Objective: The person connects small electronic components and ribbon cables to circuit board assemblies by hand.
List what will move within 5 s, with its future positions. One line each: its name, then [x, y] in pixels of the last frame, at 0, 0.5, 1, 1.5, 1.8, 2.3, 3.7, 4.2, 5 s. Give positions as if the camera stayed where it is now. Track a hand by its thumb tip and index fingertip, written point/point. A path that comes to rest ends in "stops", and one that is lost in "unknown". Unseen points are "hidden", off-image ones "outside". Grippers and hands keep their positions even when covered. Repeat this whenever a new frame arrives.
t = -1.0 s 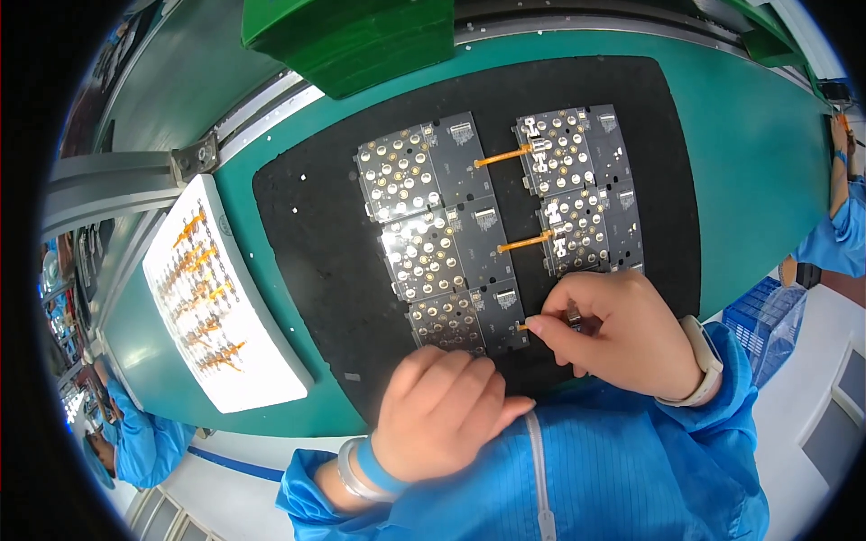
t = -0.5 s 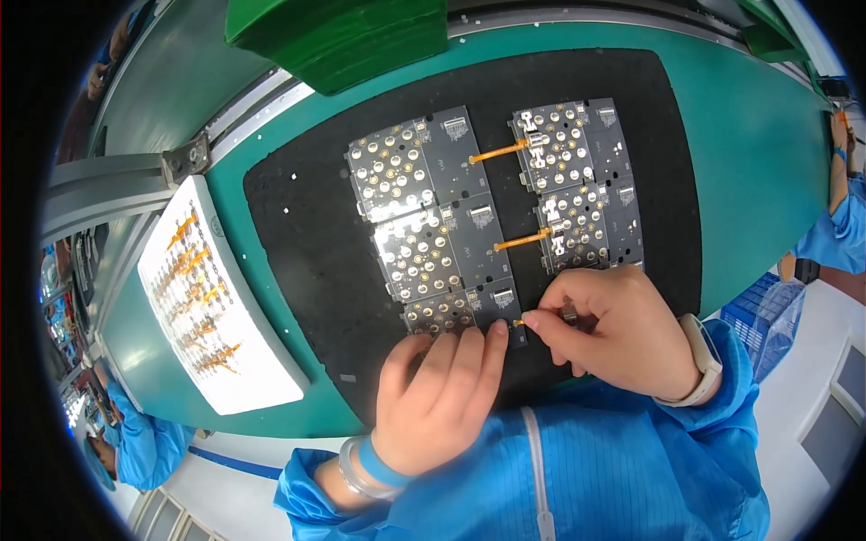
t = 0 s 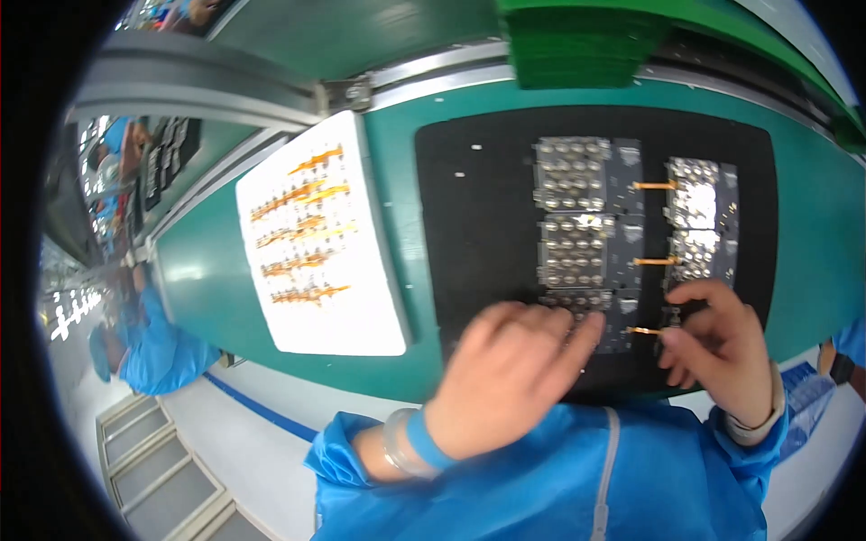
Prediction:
orange ribbon cable with metal bracket: [326, 292] [329, 294] [597, 362] [723, 258] [759, 216] [735, 218] [729, 213] stops
orange ribbon cable with metal bracket: [311, 295] [319, 296] [593, 365] [715, 261] [750, 219] [655, 188] [744, 275] stops
left hand: [542, 352]/[571, 319] [336, 300]/[327, 290] [553, 369]/[570, 348] [735, 284]/[750, 256] [702, 230]/[719, 204] [669, 247]/[703, 212] [680, 365]/[703, 336] [667, 324]/[696, 282] [666, 323]/[693, 280]
right hand: [668, 333]/[672, 302] [700, 316]/[699, 296] [634, 374]/[631, 296] [758, 279]/[745, 277] [763, 233]/[756, 235] [732, 215]/[735, 231] [723, 286]/[731, 288] [723, 278]/[736, 283] [723, 289]/[733, 292]

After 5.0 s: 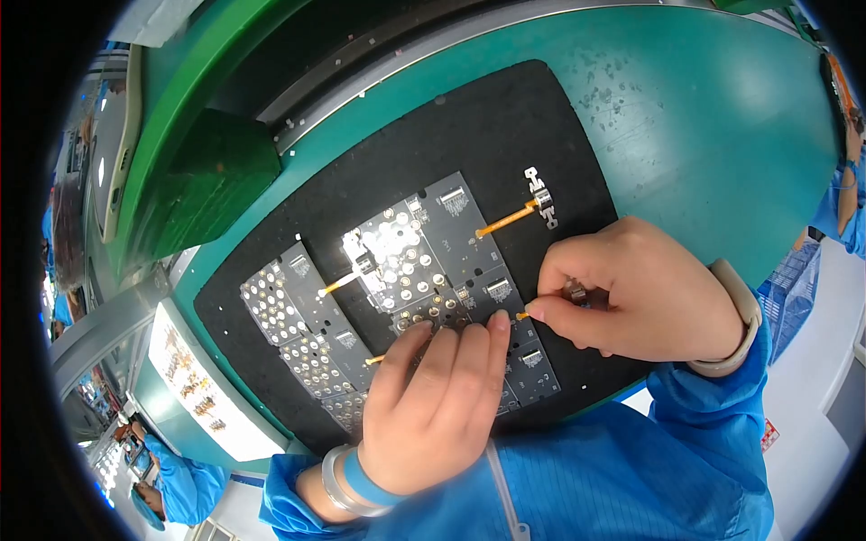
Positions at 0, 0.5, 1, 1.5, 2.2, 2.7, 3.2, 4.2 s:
orange ribbon cable with metal bracket: hidden hidden hidden hidden hidden hidden [500, 472] [561, 374]
left hand: [475, 380]/[493, 323] [481, 376]/[504, 319] [437, 318]/[444, 244] [445, 308]/[456, 230] [255, 420]/[221, 409] [326, 459]/[312, 465] [508, 488]/[499, 477] [498, 404]/[518, 377]
right hand: [546, 316]/[571, 309] [548, 317]/[569, 308] [528, 237]/[522, 220] [528, 228]/[525, 213] [627, 152]/[615, 149] [519, 446]/[497, 431] [505, 475]/[496, 457] [560, 371]/[566, 366]

